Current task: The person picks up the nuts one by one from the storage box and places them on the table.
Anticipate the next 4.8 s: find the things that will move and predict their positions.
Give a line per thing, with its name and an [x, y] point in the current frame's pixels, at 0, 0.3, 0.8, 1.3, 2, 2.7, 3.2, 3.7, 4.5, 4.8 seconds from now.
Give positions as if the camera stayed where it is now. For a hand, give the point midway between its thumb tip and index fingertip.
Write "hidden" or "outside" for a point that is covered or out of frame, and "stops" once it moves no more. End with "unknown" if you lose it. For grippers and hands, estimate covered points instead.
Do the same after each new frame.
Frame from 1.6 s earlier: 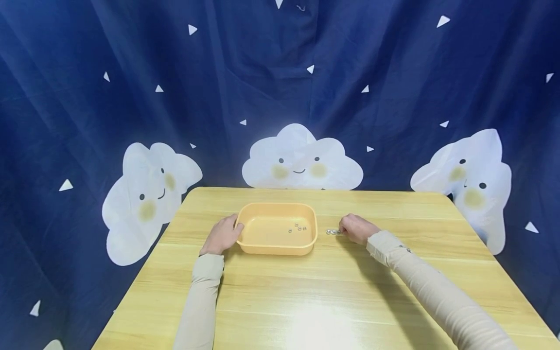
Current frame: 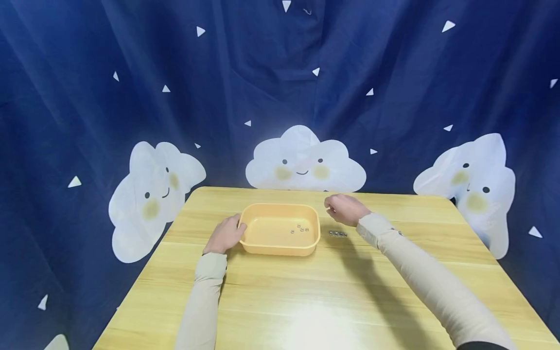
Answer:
right hand: [330, 213] [314, 216] [298, 229] [290, 235] [294, 236] stops

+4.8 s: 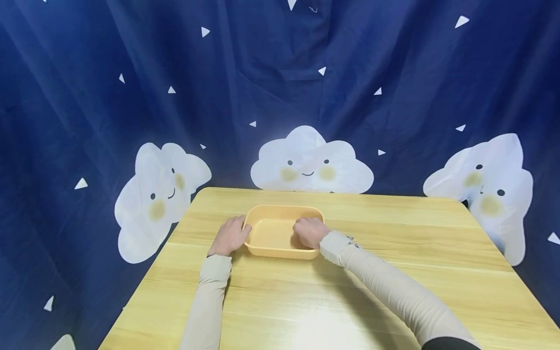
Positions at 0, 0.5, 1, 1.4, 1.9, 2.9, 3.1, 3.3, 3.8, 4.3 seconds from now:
small metal nut: hidden hidden hidden hidden [304, 231] [320, 226] [322, 225] [328, 225] [344, 229] [354, 235]
right hand: [299, 237] [300, 237] [299, 236] [302, 236] [311, 233] [322, 229] [325, 229] [329, 229] [347, 233] [356, 238]

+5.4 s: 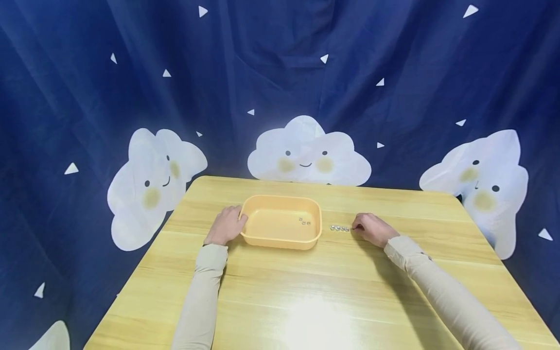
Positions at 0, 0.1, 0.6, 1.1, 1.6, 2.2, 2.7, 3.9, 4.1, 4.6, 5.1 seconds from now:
right hand: [353, 232] [354, 232] [353, 232] [352, 232] [352, 232] [354, 233] [365, 232] [332, 208] [324, 210] [310, 217] [306, 220]

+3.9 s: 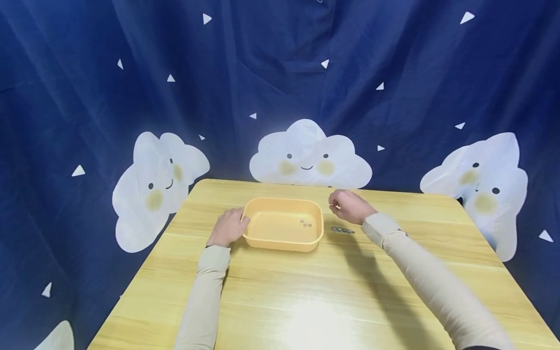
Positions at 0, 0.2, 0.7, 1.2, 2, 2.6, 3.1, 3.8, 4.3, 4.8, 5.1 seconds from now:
right hand: [333, 210] [326, 212] [312, 219] [307, 222] [302, 224] [302, 226] [301, 224] [302, 226] stops

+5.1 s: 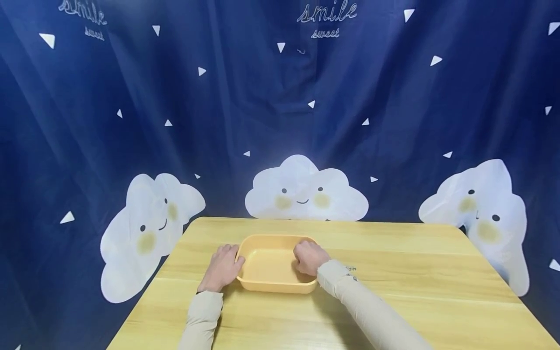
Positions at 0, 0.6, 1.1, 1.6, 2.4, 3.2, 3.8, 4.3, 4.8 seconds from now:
small metal nut: hidden hidden [306, 259] [318, 256] [326, 262] [329, 274] stops
right hand: [300, 264] [300, 266] [309, 263] [323, 258] [330, 265] [332, 279] [332, 279] [329, 256] [312, 254]

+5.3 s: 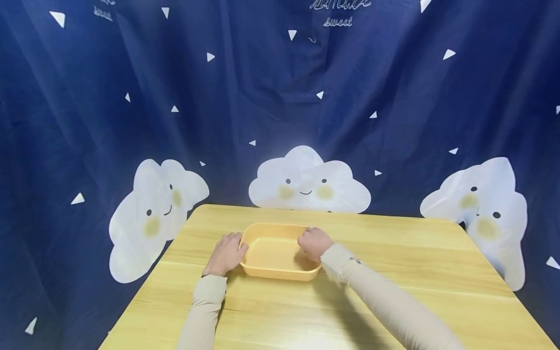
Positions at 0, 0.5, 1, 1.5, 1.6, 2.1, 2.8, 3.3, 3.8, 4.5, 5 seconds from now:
small metal nut: hidden hidden hidden hidden hidden hidden [312, 247] [322, 244] [336, 250] [337, 261] [337, 262]
right hand: [306, 250] [307, 253] [306, 255] [304, 256] [304, 255] [304, 256] [316, 249] [325, 247] [338, 253] [341, 266] [343, 266]

